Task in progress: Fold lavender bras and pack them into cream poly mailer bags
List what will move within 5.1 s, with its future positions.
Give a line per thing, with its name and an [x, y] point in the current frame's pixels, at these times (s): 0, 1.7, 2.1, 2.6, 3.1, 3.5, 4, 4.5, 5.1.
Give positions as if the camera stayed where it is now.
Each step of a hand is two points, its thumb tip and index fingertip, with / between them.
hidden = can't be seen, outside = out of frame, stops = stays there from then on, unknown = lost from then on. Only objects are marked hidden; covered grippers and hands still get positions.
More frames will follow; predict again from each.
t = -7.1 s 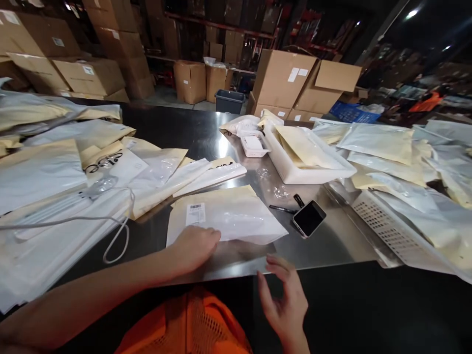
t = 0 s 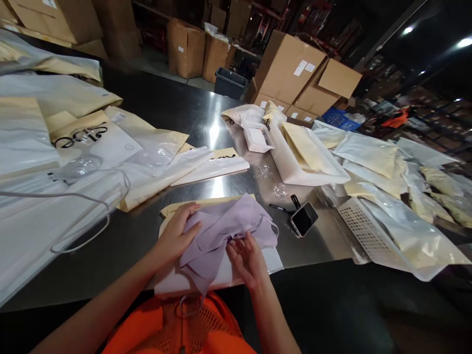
cream and white poly mailer bag with barcode label: [218, 252] [221, 216] [212, 231] [230, 224] [230, 226] [241, 215] [230, 222] [238, 217] [225, 217]
lavender bra: [223, 236] [248, 279] [256, 307] [246, 281] [236, 258] [242, 228] stops
left hand: [199, 220]/[200, 206] [225, 234]/[215, 253] [229, 275]/[235, 272] [197, 253]/[198, 254] [207, 254]/[214, 242] [210, 228]/[208, 233] [195, 264]/[186, 289] [193, 243]/[177, 271] [146, 234]/[109, 265]
right hand: [243, 228]/[239, 234] [249, 277]/[237, 273] [243, 250]/[237, 246] unknown

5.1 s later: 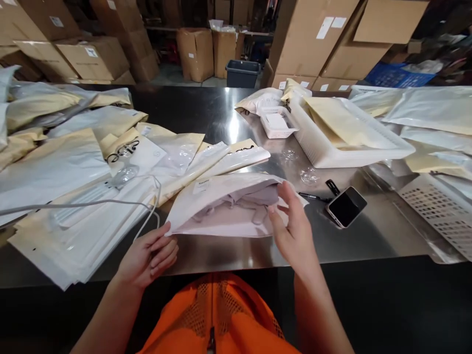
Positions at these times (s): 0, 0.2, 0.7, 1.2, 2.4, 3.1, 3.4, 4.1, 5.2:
cream and white poly mailer bag with barcode label: [232, 204] [229, 206] [230, 209] [229, 210] [218, 207] [233, 216] [238, 215] [250, 215] [250, 215]
lavender bra: [235, 210] [235, 210] [215, 214] hidden [224, 243] hidden hidden [242, 233] [263, 226]
left hand: [171, 225]/[148, 251] [169, 225]/[146, 251] [177, 224]/[155, 251] [172, 226]/[152, 253] [167, 235]/[152, 265] [231, 266]/[217, 295] unknown
right hand: [271, 207]/[282, 182] [282, 209]/[285, 184] [234, 219]/[219, 212] unknown

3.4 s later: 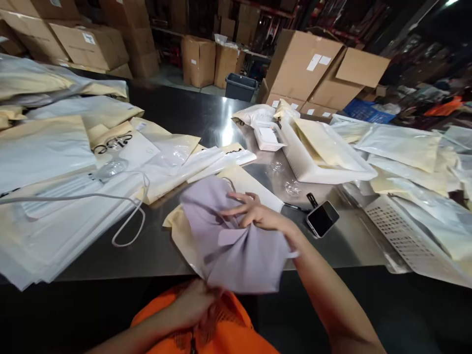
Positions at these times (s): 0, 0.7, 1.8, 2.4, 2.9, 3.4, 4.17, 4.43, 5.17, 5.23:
cream and white poly mailer bag with barcode label: [229, 211] [246, 196] stops
lavender bra: hidden [229, 235] [249, 230] [235, 234] [257, 225] [248, 227] [242, 224] [238, 223] [238, 219] [237, 216]

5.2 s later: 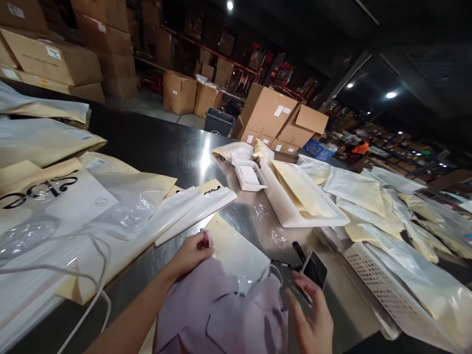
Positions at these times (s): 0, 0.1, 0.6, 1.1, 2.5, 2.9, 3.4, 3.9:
lavender bra: [221, 313] [220, 308] [211, 282] [208, 284] [214, 304] [211, 307] [202, 303] [204, 303]
small white plastic basket of tags: [250, 176] [250, 176] [249, 178] [253, 210] [245, 205] stops
small hang tag with string: hidden hidden hidden hidden hidden [216, 225] [215, 235] [218, 250]
right hand: [290, 292]/[295, 284] [282, 260]/[286, 255] [241, 187]/[243, 187] [249, 191]/[252, 188] unknown

